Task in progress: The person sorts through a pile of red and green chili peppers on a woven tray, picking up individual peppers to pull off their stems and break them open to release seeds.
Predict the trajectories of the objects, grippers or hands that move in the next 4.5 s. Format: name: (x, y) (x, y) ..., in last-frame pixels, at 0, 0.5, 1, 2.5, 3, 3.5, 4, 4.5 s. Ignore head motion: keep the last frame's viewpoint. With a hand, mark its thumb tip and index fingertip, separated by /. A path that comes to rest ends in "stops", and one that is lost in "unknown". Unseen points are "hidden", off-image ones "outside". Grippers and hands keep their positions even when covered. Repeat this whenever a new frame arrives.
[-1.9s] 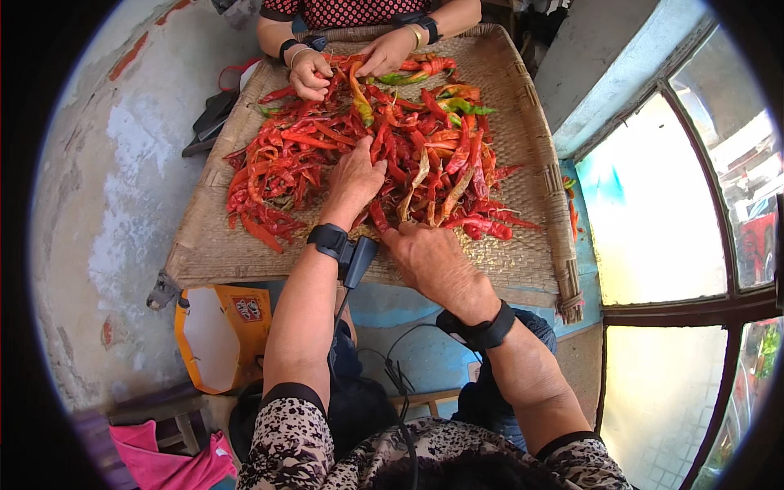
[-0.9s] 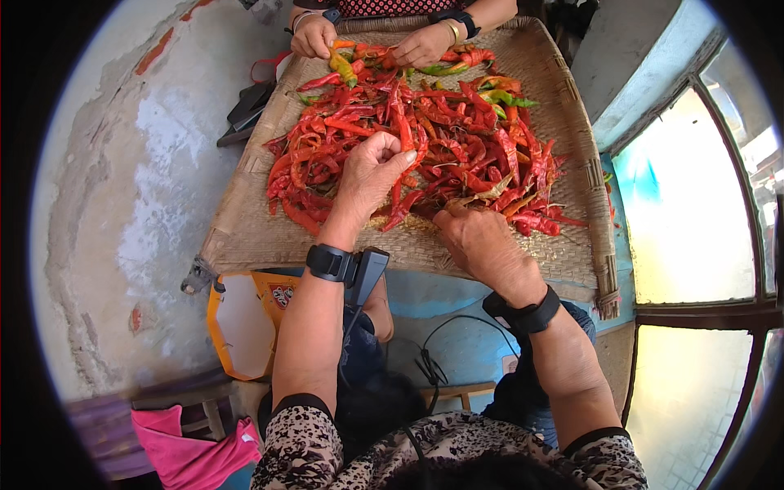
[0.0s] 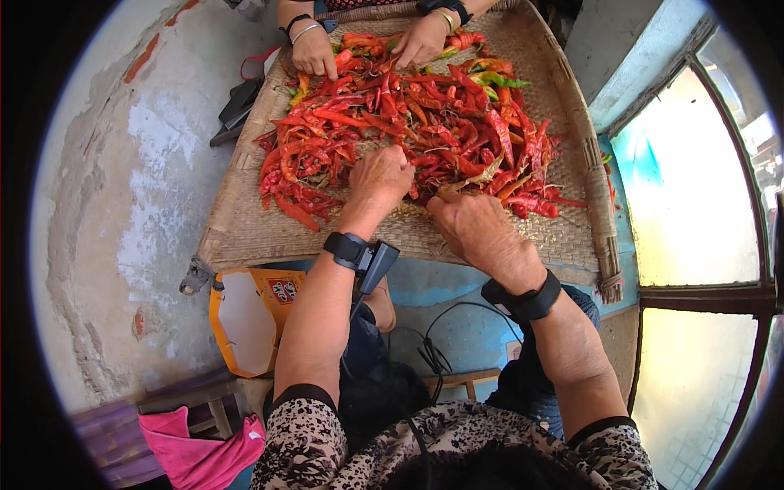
orange-red chili pepper: hidden hidden hidden hidden hidden (422, 128) (459, 131) (450, 158)
left hand: (409, 163)/(397, 164) (326, 128)/(310, 117) (382, 161)/(374, 152) (406, 140)/(398, 111) (408, 167)/(406, 153) (415, 174)/(419, 160) (439, 164)/(442, 151) (438, 167)/(440, 140)
right hand: (448, 216)/(443, 207) (447, 217)/(440, 205) (445, 217)/(439, 206) (450, 218)/(446, 206) (451, 219)/(445, 208) (439, 164)/(446, 151) (470, 133)/(470, 146) (469, 138)/(470, 142)

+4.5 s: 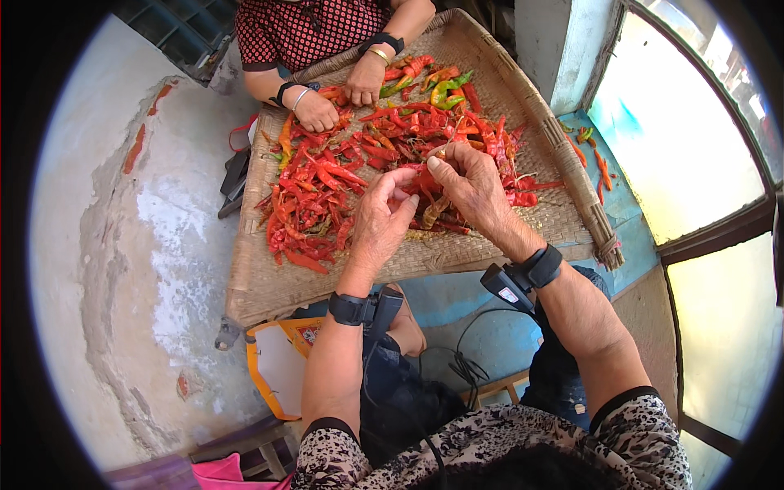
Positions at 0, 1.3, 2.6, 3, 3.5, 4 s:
orange-red chili pepper: (423, 181) (415, 178) (349, 176) hidden hidden hidden
short red chili pepper: hidden hidden hidden (415, 182) (348, 175) hidden
left hand: (415, 193)/(410, 168) (428, 193)/(423, 170) (323, 175)/(328, 164) (414, 197)/(400, 199) (338, 176)/(318, 158) (386, 166)/(379, 168)
right hand: (431, 159)/(436, 162) (433, 175)/(430, 166) (428, 220)/(424, 212) (436, 243)/(436, 235) stops

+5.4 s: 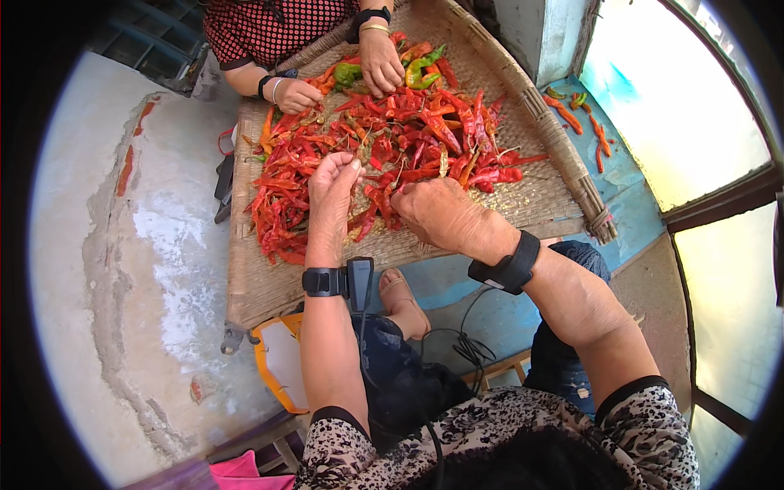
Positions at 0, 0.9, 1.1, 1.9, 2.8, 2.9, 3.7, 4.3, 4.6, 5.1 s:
dry chili stem: (364, 175) (346, 167) hidden hidden hidden hidden hidden hidden hidden hidden
thin chili stem: hidden hidden hidden hidden hidden hidden (364, 156) (245, 193) hidden hidden
left hand: (356, 156)/(354, 157) (334, 173)/(341, 178) (278, 189)/(278, 190) (274, 174)/(284, 165) (279, 175)/(272, 170) (257, 181)/(244, 179) (363, 162)/(364, 160) (250, 202)/(243, 203) (339, 174)/(336, 163) (369, 169)/(366, 165)
right hand: (411, 217)/(406, 202) (401, 140)/(400, 151) (419, 124)/(419, 138) (407, 138)/(408, 130) (417, 130)/(415, 125) (414, 131)/(413, 126) (390, 167)/(394, 163) (407, 160)/(406, 155) (422, 122)/(418, 123) (427, 119)/(422, 117)

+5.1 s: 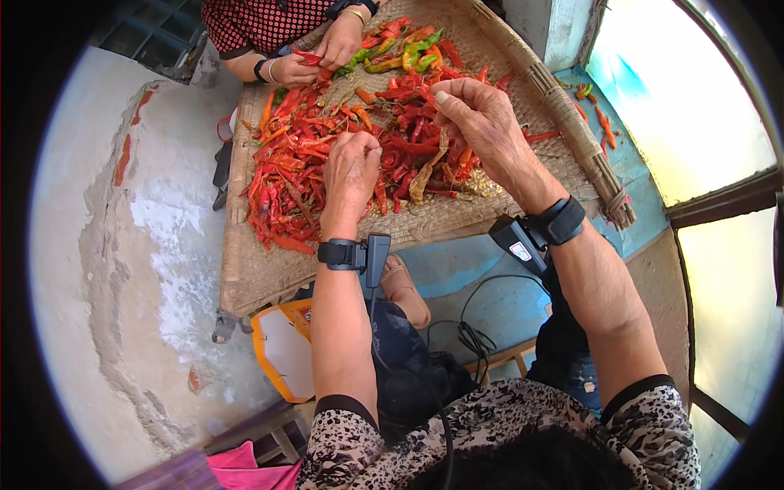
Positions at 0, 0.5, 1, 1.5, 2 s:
left hand: (375, 148)/(371, 143) (256, 166)/(242, 162) (391, 149)/(387, 141) (269, 162)/(251, 153) (382, 152)/(381, 145)
right hand: (437, 92)/(432, 92) (430, 102)/(427, 102) stops

